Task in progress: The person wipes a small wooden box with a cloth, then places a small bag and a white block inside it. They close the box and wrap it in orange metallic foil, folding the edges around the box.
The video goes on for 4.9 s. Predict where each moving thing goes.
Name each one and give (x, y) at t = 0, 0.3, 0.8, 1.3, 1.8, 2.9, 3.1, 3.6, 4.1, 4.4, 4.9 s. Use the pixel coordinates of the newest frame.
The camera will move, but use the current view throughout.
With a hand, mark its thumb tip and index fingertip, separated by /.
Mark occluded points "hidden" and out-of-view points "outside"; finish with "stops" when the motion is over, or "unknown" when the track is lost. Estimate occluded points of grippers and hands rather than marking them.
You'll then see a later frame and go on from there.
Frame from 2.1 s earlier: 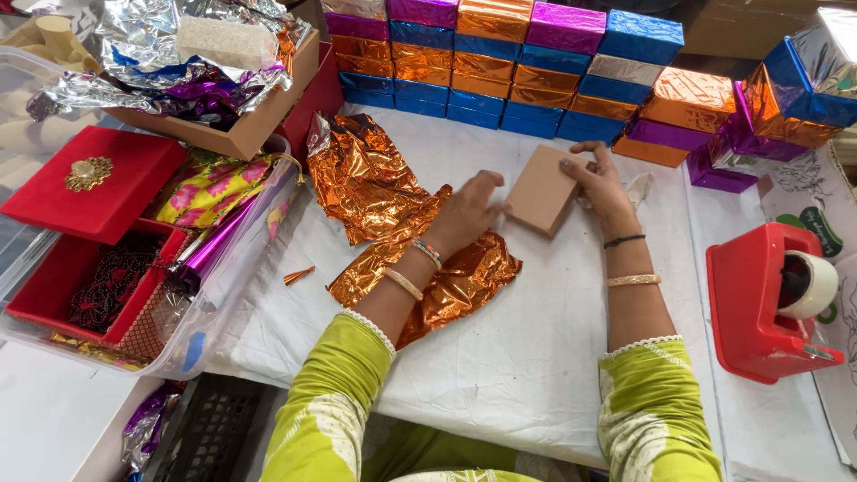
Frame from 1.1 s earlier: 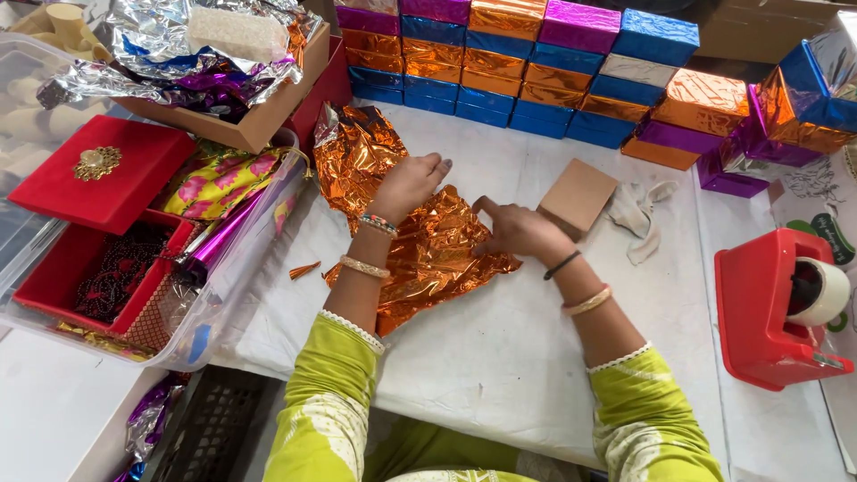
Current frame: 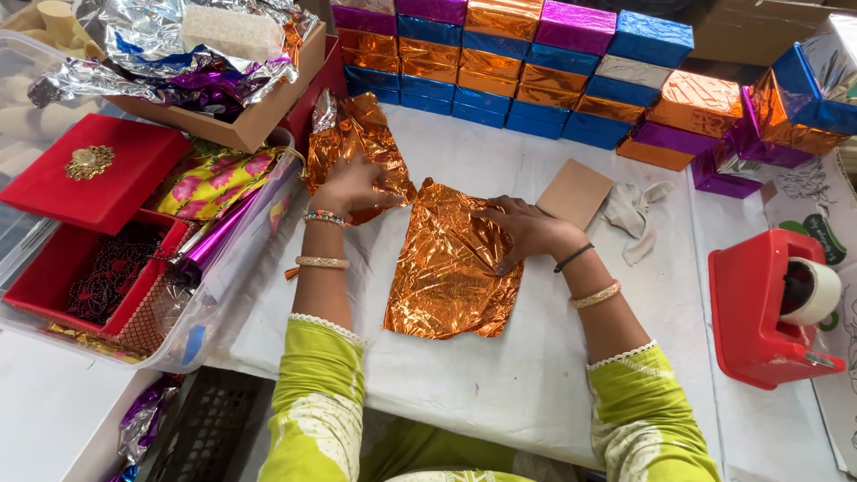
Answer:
small brown box: (574, 197) (566, 203) (568, 191) (565, 188) (565, 193) (476, 219) (473, 219) (473, 218) (485, 220) stops
orange foil sheet with silver back: (453, 262) (457, 260) (467, 247) (476, 238) (473, 234) (468, 239) (467, 237) (465, 236) (470, 233) (478, 229) (481, 229)
left hand: (396, 206)/(384, 182) (430, 230)/(437, 193) (456, 220)/(455, 181) (451, 213)/(449, 185) (450, 213)/(448, 181) (447, 199)/(454, 179) (447, 198)/(456, 178) (451, 183)/(453, 167) (458, 247)/(485, 186) (458, 248)/(484, 188) (482, 236)/(483, 186)
right hand: (503, 275)/(472, 212) (533, 194)/(550, 164) (550, 186)/(595, 148) (536, 187)/(582, 146) (550, 202)/(576, 158) (493, 249)/(470, 191) (486, 252)/(466, 197) (486, 253)/(469, 200) (522, 194)/(533, 173) (525, 187)/(533, 162) (542, 166)/(546, 149)

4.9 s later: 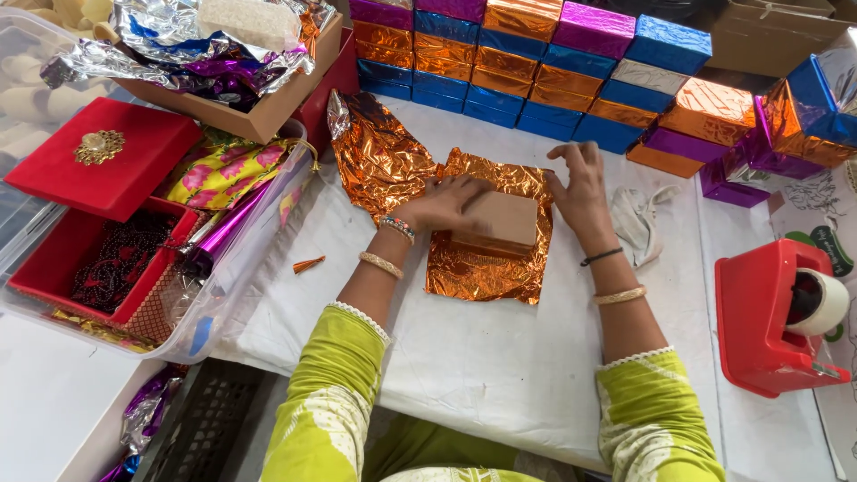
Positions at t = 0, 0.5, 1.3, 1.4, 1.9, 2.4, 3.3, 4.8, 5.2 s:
orange foil sheet with silver back: (489, 230) (487, 230) (497, 208) (498, 208) (495, 206) (495, 207) (495, 208) (503, 205) (504, 206)
crumpled orange foil piece: (376, 157) (376, 157) (376, 157) (376, 157) (376, 157) (373, 148) (355, 152) (364, 152) (364, 152)
left hand: (489, 238)/(491, 187) (482, 233)/(488, 211) (469, 202)/(476, 192) (467, 204)/(475, 194) (451, 171)/(451, 165) (428, 180)/(431, 167) (429, 159)/(431, 163) (494, 222)/(492, 217) (493, 223)/(496, 219)
right hand: (552, 170)/(558, 153) (508, 302)/(502, 285) (522, 213)/(529, 208) (522, 212)/(530, 207) (523, 207)/(530, 205) (527, 213)/(515, 205) (527, 213)/(515, 206) (557, 182)/(559, 171) (521, 179)/(524, 166)

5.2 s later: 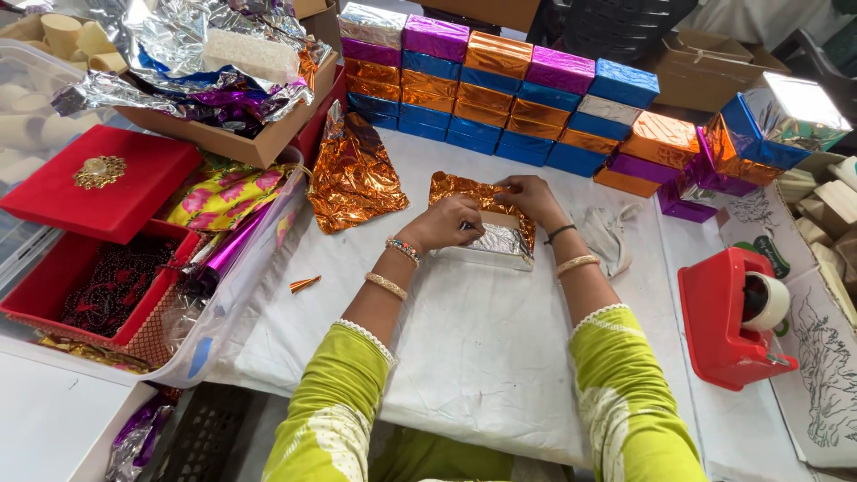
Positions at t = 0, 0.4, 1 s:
right hand: (498, 196)/(500, 184) (503, 207)/(504, 202) (498, 232)/(488, 223)

